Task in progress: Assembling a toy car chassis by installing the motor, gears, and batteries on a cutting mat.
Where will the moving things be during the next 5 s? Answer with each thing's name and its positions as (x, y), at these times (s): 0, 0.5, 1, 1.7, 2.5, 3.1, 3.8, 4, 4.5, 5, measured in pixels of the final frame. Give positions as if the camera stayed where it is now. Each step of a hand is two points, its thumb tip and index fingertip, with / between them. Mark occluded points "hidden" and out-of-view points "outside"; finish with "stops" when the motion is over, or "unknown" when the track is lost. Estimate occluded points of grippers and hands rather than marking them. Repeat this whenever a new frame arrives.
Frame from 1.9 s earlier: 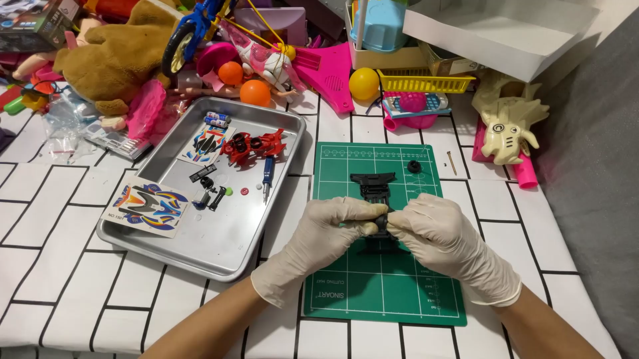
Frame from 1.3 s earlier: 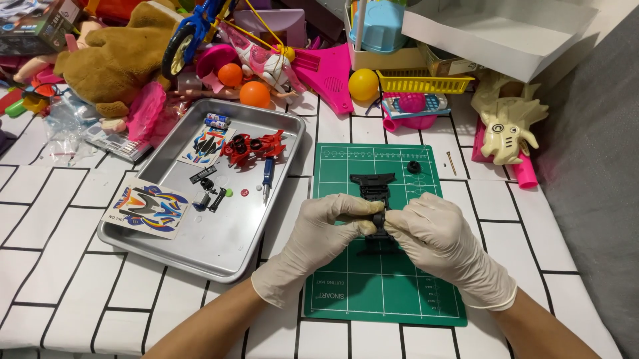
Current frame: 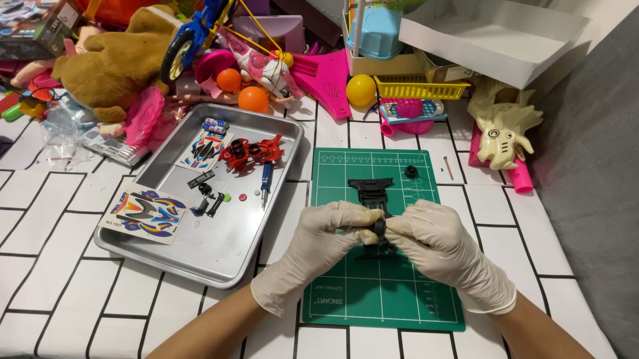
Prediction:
small black wheel: (379, 227) (379, 229) (377, 229) (376, 221) (375, 214) (372, 210) (365, 202) (370, 204) (419, 181) (419, 181)
thin silver axle: hidden hidden hidden hidden hidden (385, 213) (388, 203) (391, 203) (406, 188) (419, 175)
left hand: (382, 236)/(375, 214) (382, 237)/(375, 217) (382, 237)/(375, 217) (379, 231)/(374, 213) (375, 218)/(373, 197) (373, 218)/(372, 198) (368, 212)/(367, 193) (372, 215)/(371, 198) (380, 226)/(382, 207) (384, 253)/(382, 225)
right hand: (383, 225)/(382, 236) (381, 227)/(380, 238) (379, 228)/(382, 240) (382, 223)/(379, 232) (390, 215)/(385, 217) (394, 211)/(387, 207) (401, 209)/(399, 198) (404, 205)/(405, 193) (427, 172)/(431, 162) (427, 166)/(428, 161)

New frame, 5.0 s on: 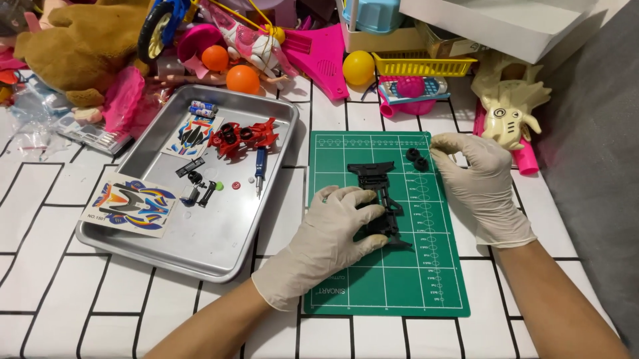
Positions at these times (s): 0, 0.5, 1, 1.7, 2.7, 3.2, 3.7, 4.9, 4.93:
thin silver axle: (422, 158) (435, 145) stops
left hand: (385, 241)/(382, 212) (380, 241)/(379, 215) (382, 242)/(373, 211) (211, 150)/(214, 122) (210, 140)/(208, 139) (203, 151)/(217, 148) (293, 174)/(303, 160) (360, 204)/(358, 170) (361, 205)/(358, 170)
right hand: (430, 149)/(432, 143) (445, 138)/(448, 128) (393, 217)/(385, 205) (390, 212)/(384, 204) (389, 214)/(383, 207) (390, 213)/(383, 207) (389, 195)/(385, 187) (383, 177)/(378, 176) (382, 176)/(377, 175)

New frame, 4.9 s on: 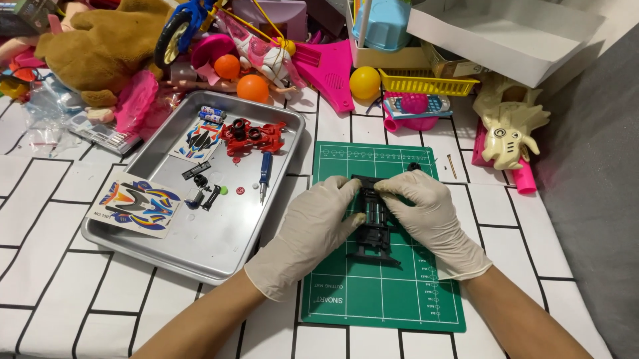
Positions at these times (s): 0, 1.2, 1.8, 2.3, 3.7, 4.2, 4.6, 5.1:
left hand: (361, 216)/(360, 182) (361, 221)/(359, 186) (361, 220)/(359, 185) (360, 220)/(366, 190) (361, 218)/(367, 190) (362, 215)/(366, 187) (299, 157)/(305, 141) (244, 158)/(247, 110)

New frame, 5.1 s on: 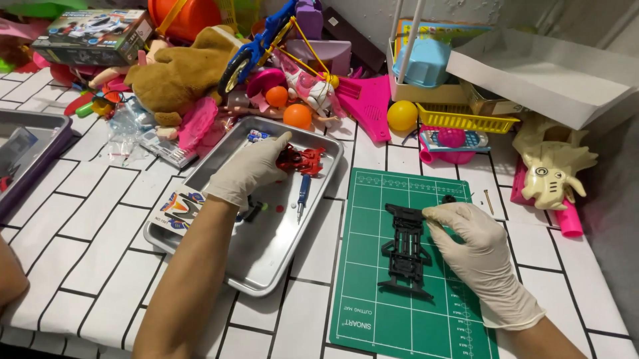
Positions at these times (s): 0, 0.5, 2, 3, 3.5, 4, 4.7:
red toy car body shell: (300, 160) (287, 159) (253, 155) (232, 159) stops
small silver motor: hidden hidden (273, 178) hidden hidden (391, 243) (404, 248)
left hand: (285, 178)/(292, 135) (271, 166)/(281, 152) (254, 164)/(266, 156) (276, 171)/(274, 169) (306, 182)/(306, 185) (376, 244)/(374, 244) (405, 254)/(405, 245)
right hand: (429, 219)/(426, 215) (434, 222)/(430, 212) (434, 219)/(430, 214) (433, 219)/(430, 215) (425, 225)/(422, 217) (402, 252)/(396, 251) (410, 253)/(406, 256)

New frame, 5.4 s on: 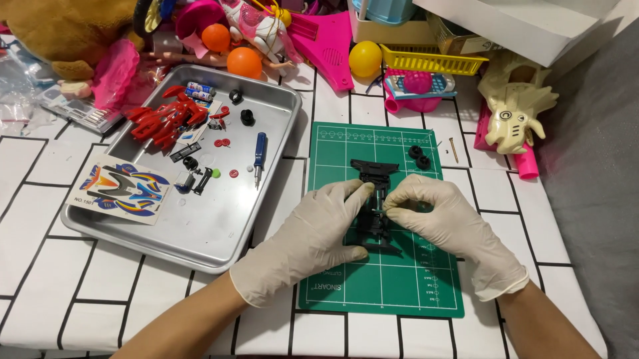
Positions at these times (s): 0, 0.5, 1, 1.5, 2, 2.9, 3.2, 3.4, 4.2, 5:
small silver motor: (380, 210) (378, 211) (377, 209) (376, 212) (373, 218) (373, 222) stops
left hand: (366, 254)/(372, 183) (368, 255)/(366, 174) (368, 249)/(375, 198) (368, 251)/(374, 199) (368, 251)/(372, 206) (367, 251)/(367, 216) (367, 251)/(369, 213) (369, 251)/(371, 210) stops

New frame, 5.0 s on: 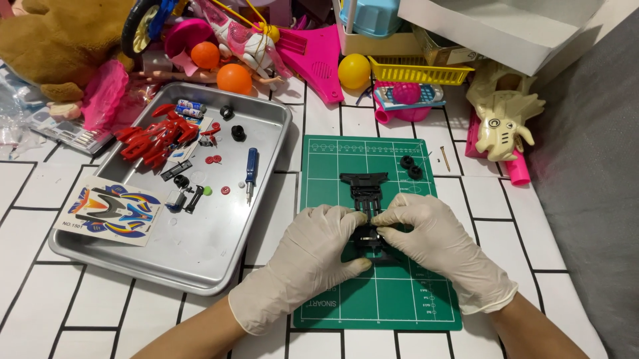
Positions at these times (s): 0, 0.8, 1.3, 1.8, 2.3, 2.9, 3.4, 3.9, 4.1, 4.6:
red toy car body shell: (158, 139) (158, 139) (158, 139) (158, 139) (158, 139) (160, 129) (164, 125) stops
left hand: (366, 265)/(362, 220) (366, 265)/(361, 220) (367, 267)/(362, 219) (373, 253)/(369, 209) (302, 166)/(317, 148) (167, 158)/(150, 116) (181, 192)/(191, 174) (184, 188)/(187, 179) (191, 186)/(185, 170) (211, 167)/(214, 159)
right hand: (380, 229)/(370, 222) (380, 229)/(371, 222) (382, 225)/(373, 219) (385, 216)/(375, 207) (389, 210)/(382, 193) (391, 207)/(385, 193) (390, 209)/(385, 193) (392, 208)/(386, 194) (392, 207)/(386, 192) (395, 202)/(390, 188)

